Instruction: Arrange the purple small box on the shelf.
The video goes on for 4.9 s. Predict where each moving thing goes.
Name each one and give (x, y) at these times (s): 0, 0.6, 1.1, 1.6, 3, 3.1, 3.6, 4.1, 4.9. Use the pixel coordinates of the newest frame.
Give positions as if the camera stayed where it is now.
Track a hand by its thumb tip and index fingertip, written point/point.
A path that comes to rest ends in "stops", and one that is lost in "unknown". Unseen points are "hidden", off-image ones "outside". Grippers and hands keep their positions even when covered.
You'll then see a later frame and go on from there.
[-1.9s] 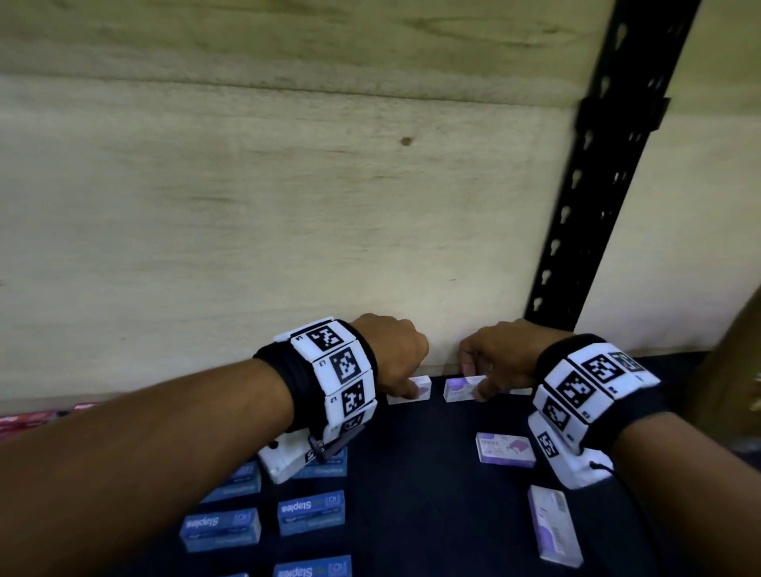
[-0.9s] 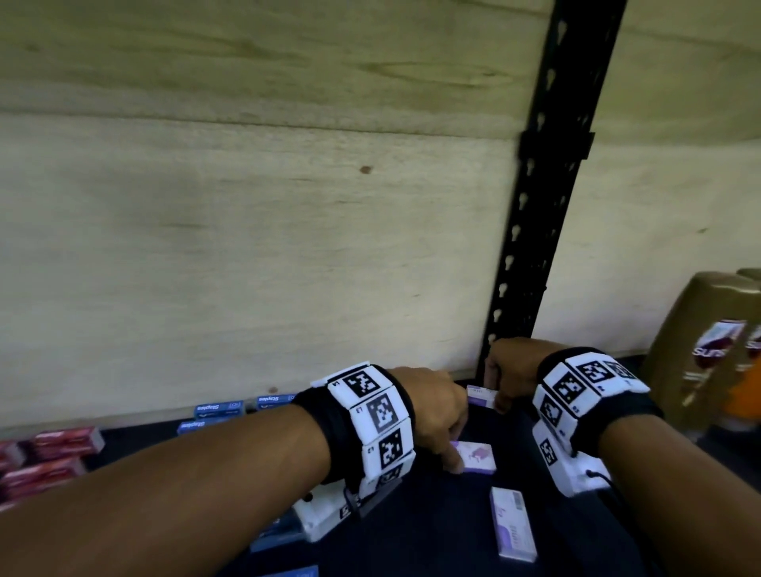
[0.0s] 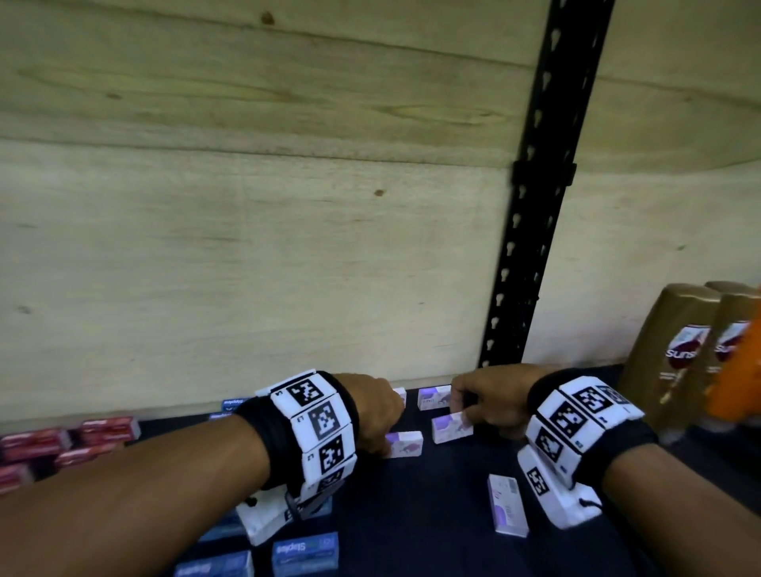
small purple and white box: (402, 444) (409, 433) stops
small purple and white box: (508, 506) (508, 506) (508, 506) (508, 506) (507, 493) (507, 492) (500, 482) (493, 478) (482, 467)
small purple and white box: hidden hidden hidden outside (430, 576) outside (421, 568) (419, 566) (433, 536)
left hand: (392, 444)/(376, 426) (396, 428)/(383, 418) (396, 423)/(382, 416) (399, 438)/(390, 378) outside/(435, 557) outside/(439, 553) outside/(441, 535) outside/(439, 539) (462, 529)/(436, 511)
right hand: (460, 415)/(458, 410) (461, 411)/(459, 406) (461, 409)/(459, 404) (485, 428)/(489, 436) (499, 543)/(506, 479) (501, 544)/(509, 481) (503, 477)/(485, 458) (494, 508)/(464, 448) (486, 455)/(485, 462)

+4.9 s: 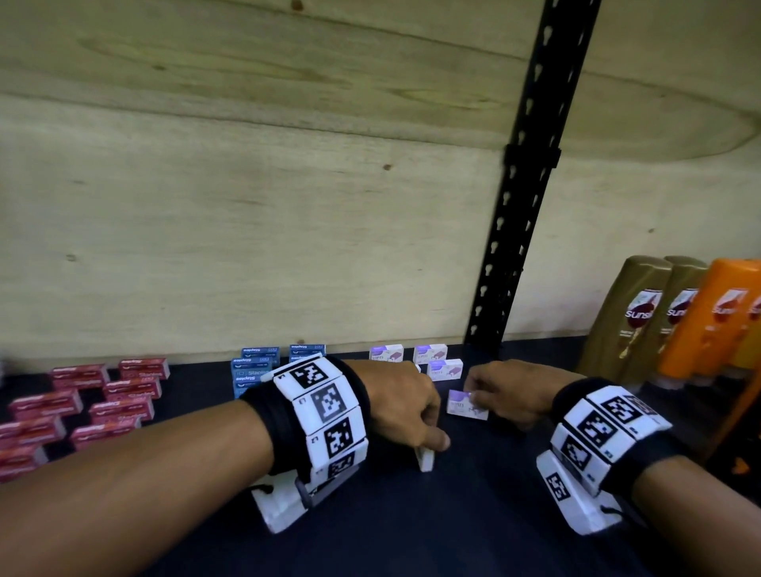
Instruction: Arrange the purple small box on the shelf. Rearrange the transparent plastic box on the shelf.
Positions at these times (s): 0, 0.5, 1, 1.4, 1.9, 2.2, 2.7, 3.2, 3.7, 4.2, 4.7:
small purple and white box: (467, 404) (461, 401) (456, 391) (456, 390) hidden hidden hidden hidden hidden hidden hidden
small purple and white box: (424, 453) (415, 419) (406, 396) (403, 395) (403, 395) hidden hidden hidden hidden hidden hidden
left hand: (450, 441)/(428, 432) (411, 413)/(404, 402) (404, 395)/(394, 379) (385, 387)/(370, 363) (212, 362)/(193, 342) outside outside outside outside outside outside
right hand: (471, 394)/(470, 401) (474, 404)/(475, 395) (468, 387)/(471, 376) (473, 393)/(470, 369) (308, 356)/(315, 338) (83, 413)/(101, 386) outside outside outside outside outside

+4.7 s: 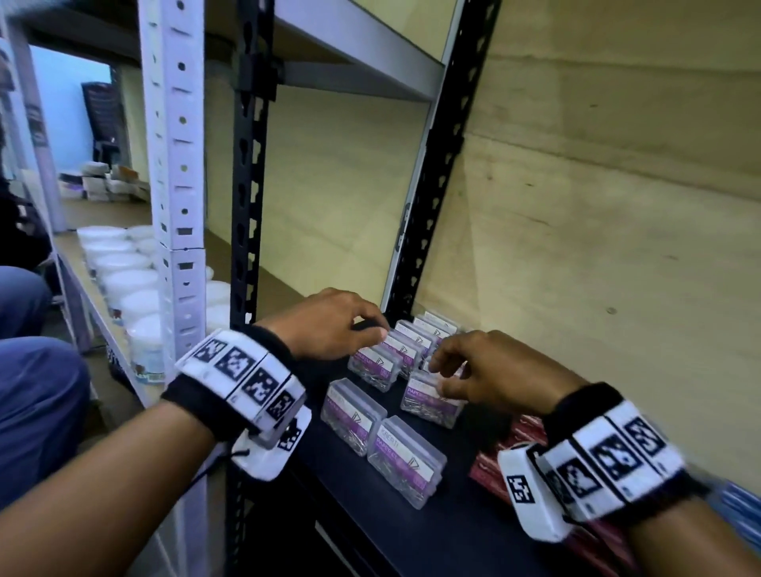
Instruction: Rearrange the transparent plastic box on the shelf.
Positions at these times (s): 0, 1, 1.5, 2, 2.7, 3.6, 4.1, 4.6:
transparent plastic box with purple label: (375, 364) (377, 387) (374, 400) stops
transparent plastic box with purple label: (433, 400) (427, 422) (425, 436) (422, 440) stops
transparent plastic box with purple label: (401, 351) (401, 351) (401, 351) (401, 351) (401, 351) (396, 361) (391, 382) (389, 387)
transparent plastic box with purple label: (441, 369) (441, 369) (441, 369) (441, 369) (441, 369) (443, 396) (433, 414) (432, 420)
left hand: (390, 333)/(392, 331) (391, 375)/(392, 375) (384, 386)/(392, 386) (373, 380)/(393, 383) (376, 375)/(398, 386) (396, 351)/(418, 351) (394, 363)/(416, 371) (390, 369)/(412, 378)
right hand: (431, 389)/(426, 370) (429, 423)/(422, 400) (422, 438)/(419, 417) (418, 436)/(412, 417) (416, 422)/(416, 404) (451, 395)/(442, 372) (440, 417)/(427, 389) (439, 425)/(423, 398)

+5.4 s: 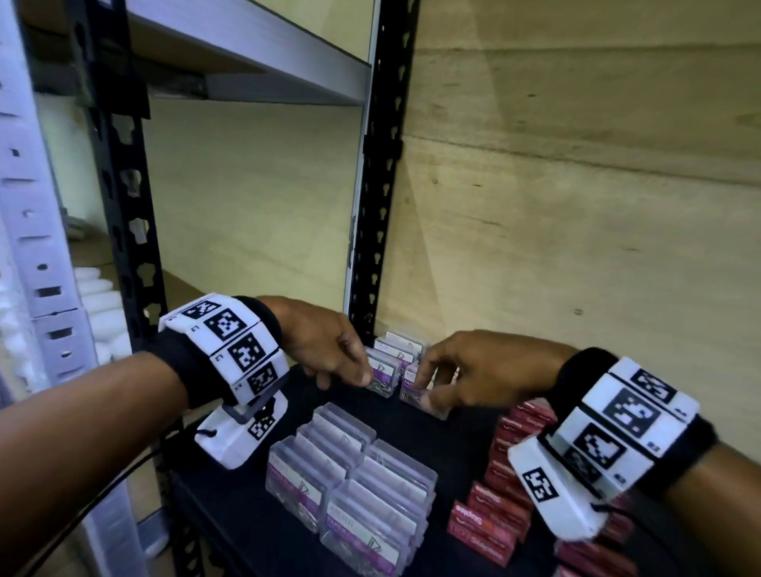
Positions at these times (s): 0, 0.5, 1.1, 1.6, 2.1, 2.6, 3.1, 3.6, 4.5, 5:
transparent plastic box with purple label: (380, 372) (376, 371) (376, 388) (364, 412) (363, 419) (361, 420) (358, 415) stops
transparent plastic box with purple label: (423, 391) (425, 390) (428, 413) (415, 440) (414, 450) stops
transparent plastic box with purple label: (394, 352) (394, 352) (394, 352) (394, 352) (394, 352) (394, 352) (394, 352) (396, 358) (395, 378) (385, 401)
transparent plastic box with purple label: (442, 373) (442, 373) (442, 373) (442, 373) (442, 373) (442, 373) (442, 373) (443, 378) (439, 402) (432, 427)
left hand: (376, 378)/(378, 381) (379, 355)/(387, 352) (378, 370)/(390, 369) (367, 380)/(380, 390) (360, 397)/(371, 408) (363, 402)/(371, 407) (382, 366)/(385, 366) (386, 344)/(398, 338) (389, 354)/(407, 358) (382, 375)/(397, 383)
right hand: (418, 402)/(414, 392) (428, 388)/(422, 368) (430, 409)/(421, 386) (419, 444)/(408, 416) (420, 451)/(404, 427) (421, 455)/(401, 433) (434, 390)/(427, 379) (448, 374)/(441, 359) (447, 401)/(437, 381) (442, 434)/(431, 411)

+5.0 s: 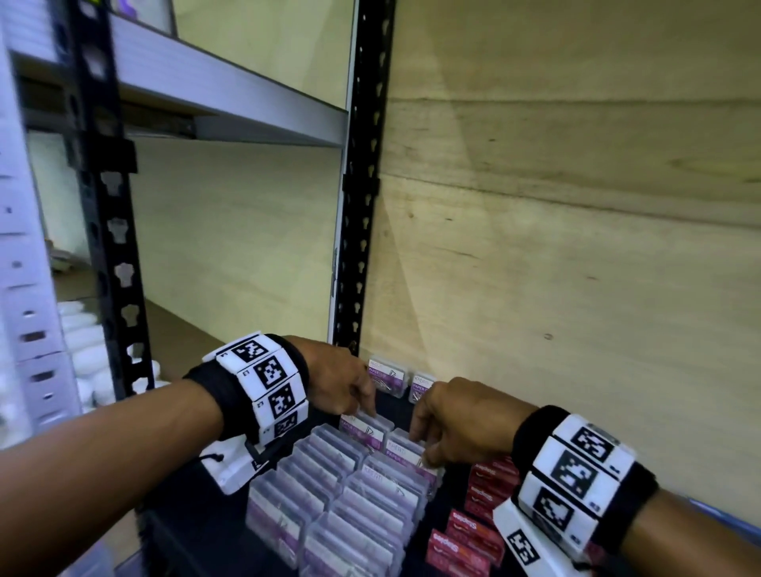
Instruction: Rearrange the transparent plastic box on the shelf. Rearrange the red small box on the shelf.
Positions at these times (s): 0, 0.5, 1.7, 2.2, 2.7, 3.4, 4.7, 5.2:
transparent plastic box with purple label: (388, 376) (388, 376) (388, 376) (388, 376) (389, 375) (364, 406) hidden hidden
transparent plastic box with purple label: (423, 387) (423, 387) (423, 387) (423, 387) (430, 389) (418, 425) (421, 479) (421, 479)
left hand: (361, 405)/(377, 412) (352, 413)/(371, 421) (351, 426)/(374, 423) (375, 382)/(380, 375) (380, 369)/(400, 356) (362, 399)/(381, 397) (458, 481)/(456, 460) (456, 569)/(461, 552)
right hand: (420, 461)/(410, 439) (415, 467)/(405, 446) (400, 463)/(392, 447) (418, 402)/(418, 389) (443, 391)/(449, 379) (428, 431)/(424, 420) (521, 529)/(522, 515) outside

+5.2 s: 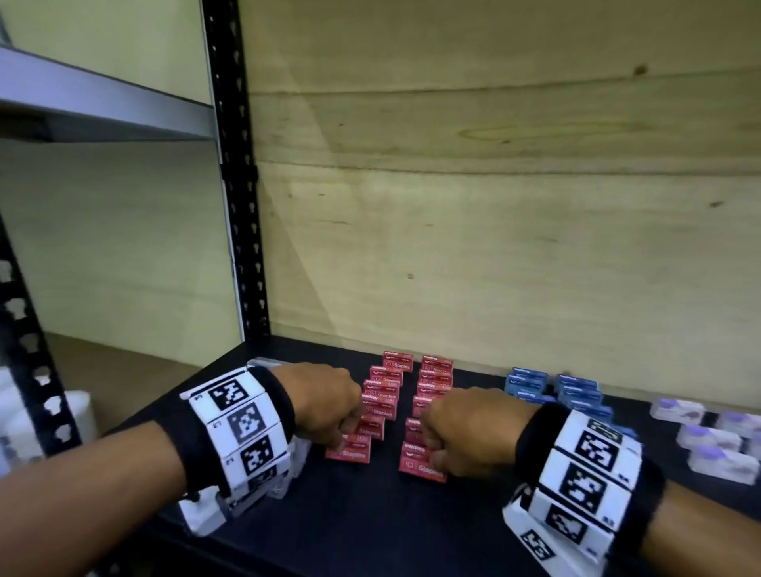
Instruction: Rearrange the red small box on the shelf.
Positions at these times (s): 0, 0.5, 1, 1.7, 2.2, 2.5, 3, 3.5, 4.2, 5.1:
small red staples box: (348, 447) (373, 502) (365, 511) stops
small red staples box: (422, 463) (429, 535) (419, 530) stops
small red staples box: (367, 426) (367, 426) (367, 426) (367, 426) (367, 426) (367, 426) (367, 426) (365, 427) (358, 455) (350, 486)
small red staples box: (417, 433) (417, 433) (417, 433) (417, 433) (417, 433) (417, 433) (417, 433) (426, 436) (434, 469) (442, 514)
left hand: (344, 442)/(350, 433) (372, 493)/(380, 485) (351, 520)/(367, 498) (349, 520)/(367, 497) (352, 523)/(367, 480) (353, 509)/(363, 455) (365, 418)/(371, 401) (345, 410)/(352, 410) (348, 448)/(361, 436) (327, 529)/(366, 483)
right hand: (434, 457)/(441, 454) (440, 516)/(444, 516) (423, 540)/(424, 535) (421, 552)/(419, 542) (419, 548)/(420, 526) (428, 551)/(428, 508) (442, 439)/(450, 423) (437, 430)/(439, 413) (453, 463)/(454, 458) (435, 572)/(428, 499)

